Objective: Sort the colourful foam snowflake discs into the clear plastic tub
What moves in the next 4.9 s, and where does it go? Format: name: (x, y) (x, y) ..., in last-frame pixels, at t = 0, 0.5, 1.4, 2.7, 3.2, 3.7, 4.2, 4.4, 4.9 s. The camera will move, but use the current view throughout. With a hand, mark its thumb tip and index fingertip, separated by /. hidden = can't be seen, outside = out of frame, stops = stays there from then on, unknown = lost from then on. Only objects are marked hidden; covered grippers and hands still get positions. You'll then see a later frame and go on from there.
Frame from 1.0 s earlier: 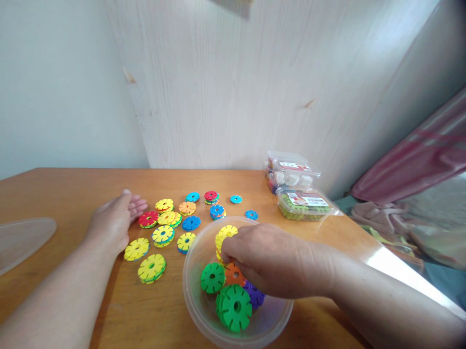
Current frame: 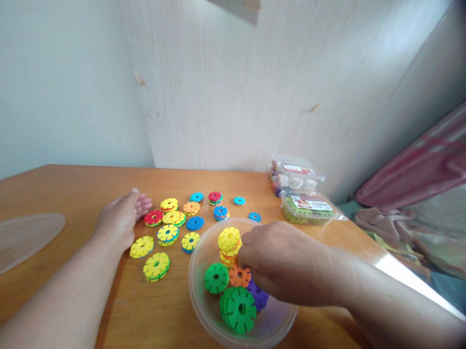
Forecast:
right hand: (254, 268)/(261, 276) (257, 283)/(264, 286) (259, 297)/(268, 303) (246, 251)/(260, 261) (245, 219)/(247, 223) (248, 208)/(249, 210) (229, 214)/(225, 207) (225, 218)/(220, 206) (227, 212)/(227, 201)

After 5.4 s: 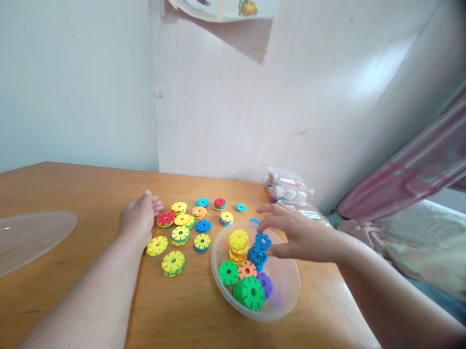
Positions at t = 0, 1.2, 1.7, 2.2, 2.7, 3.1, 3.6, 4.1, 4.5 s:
yellow snowflake disc: (226, 217) (227, 216) (245, 217) (258, 258) (249, 272) stops
right hand: (271, 253)/(261, 235) (230, 224)/(228, 214) (250, 227)/(247, 213) (272, 262)/(256, 254) (268, 263)/(255, 257) (264, 236)/(255, 236) (232, 223)/(228, 212) (233, 222)/(230, 212) (228, 225)/(227, 214)

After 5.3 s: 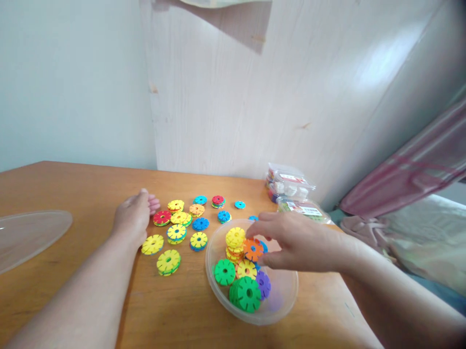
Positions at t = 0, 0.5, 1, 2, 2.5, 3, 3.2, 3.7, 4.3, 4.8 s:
orange snowflake disc: (253, 249) (244, 269) (244, 269) (244, 269) (244, 269) (244, 269) (244, 269) (244, 269) (244, 269) hidden
orange snowflake disc: (197, 208) (197, 208) (197, 208) (197, 208) (197, 208) (197, 208) (195, 209) (196, 206) (248, 253) (244, 269)
right hand: (264, 255)/(251, 243) (278, 264)/(278, 272) (272, 279)/(283, 285) (266, 276)/(278, 283) (252, 228)/(247, 235) (202, 215)/(196, 204) (198, 219)/(195, 204) (198, 214)/(196, 203) (254, 261)/(248, 252) (256, 247)/(247, 245)

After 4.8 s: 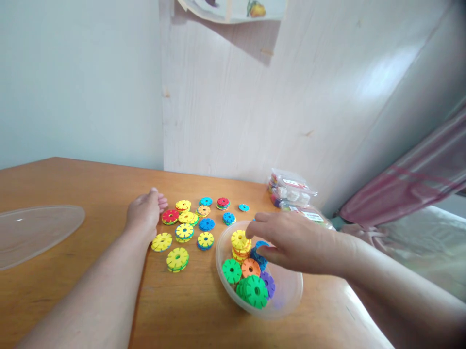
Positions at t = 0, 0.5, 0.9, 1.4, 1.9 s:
orange snowflake disc: (203, 209) (203, 209) (202, 210) (234, 224) (251, 266)
right hand: (264, 248)/(255, 245) (212, 215)/(205, 205) (208, 216)/(201, 208) (242, 230)/(232, 221) (268, 267)/(258, 257)

